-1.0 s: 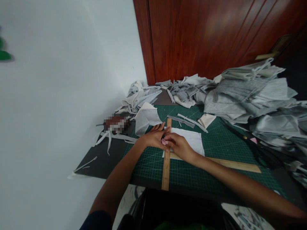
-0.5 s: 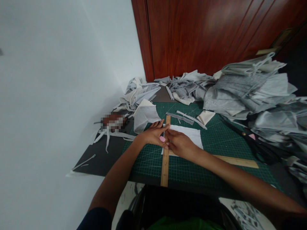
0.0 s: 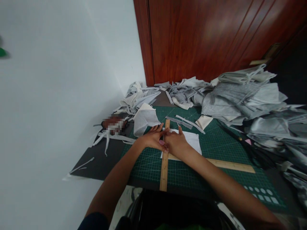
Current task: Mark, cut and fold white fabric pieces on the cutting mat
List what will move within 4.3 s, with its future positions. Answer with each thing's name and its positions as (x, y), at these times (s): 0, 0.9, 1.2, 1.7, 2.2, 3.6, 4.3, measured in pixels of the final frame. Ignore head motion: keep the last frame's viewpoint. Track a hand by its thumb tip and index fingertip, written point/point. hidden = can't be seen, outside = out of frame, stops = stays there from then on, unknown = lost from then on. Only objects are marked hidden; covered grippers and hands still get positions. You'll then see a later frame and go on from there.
right hand: (162, 144)/(163, 139) (172, 140)/(169, 130) (171, 139)/(170, 130) (171, 139)/(169, 130) (171, 137)/(170, 128) (163, 163)/(160, 140) (164, 163)/(161, 146)

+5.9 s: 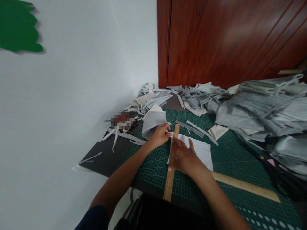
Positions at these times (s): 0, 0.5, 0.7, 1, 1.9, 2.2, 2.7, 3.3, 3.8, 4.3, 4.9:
pink tailor's chalk: (171, 134) (173, 129) (172, 133) (171, 134) (173, 132) (172, 132) (172, 133) (171, 132) (170, 139) (170, 136) (169, 156)
left hand: (171, 134)/(171, 132) (174, 129)/(172, 132) (172, 131)/(173, 133) (172, 130)/(172, 132) (173, 134)/(177, 135) (173, 132)/(176, 131) (173, 132)/(176, 132) (173, 133)/(173, 135) (172, 140)/(173, 142) (172, 138)/(174, 139) (168, 156)/(171, 157)

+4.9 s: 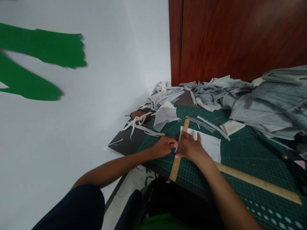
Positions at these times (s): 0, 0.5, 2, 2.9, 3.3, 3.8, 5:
pink tailor's chalk: (176, 146) (172, 158) (178, 137) (180, 132) (176, 149) (180, 140) (186, 145)
left hand: (175, 145)/(178, 147) (173, 159)/(177, 159) (178, 138)/(181, 139) (179, 133)/(182, 135) (175, 148)/(178, 148) (181, 141)/(180, 139) (189, 144)/(187, 146)

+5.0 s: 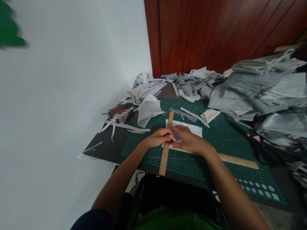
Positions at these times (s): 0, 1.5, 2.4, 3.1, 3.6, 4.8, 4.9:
wooden ruler: (213, 155) (209, 153) (214, 158) (208, 164) (207, 161) (189, 149) (194, 145)
left hand: (176, 138)/(173, 140) (177, 138)/(178, 138) (179, 138)/(180, 136) stops

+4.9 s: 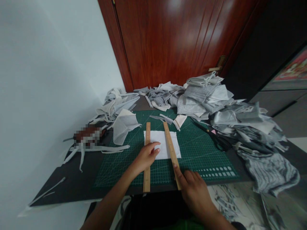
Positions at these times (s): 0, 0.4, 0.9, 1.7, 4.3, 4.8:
pink tailor's chalk: (157, 149) (157, 149) (159, 147) (163, 142) hidden hidden
left hand: (159, 149)/(161, 145) (159, 150)/(161, 146) (153, 142)/(156, 145) (166, 141)/(163, 145) (176, 148)/(175, 134) (176, 148)/(175, 134)
right hand: (185, 180)/(174, 165) (168, 195)/(174, 165) (144, 185)/(146, 167) (148, 169)/(149, 164) (154, 168)/(151, 164) (154, 168)/(151, 164)

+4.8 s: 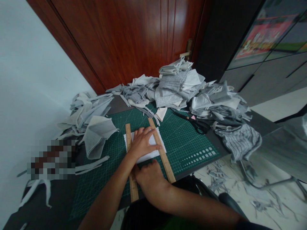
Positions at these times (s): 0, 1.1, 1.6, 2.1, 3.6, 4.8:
pink tailor's chalk: hidden hidden hidden (166, 210) (157, 126) (161, 138)

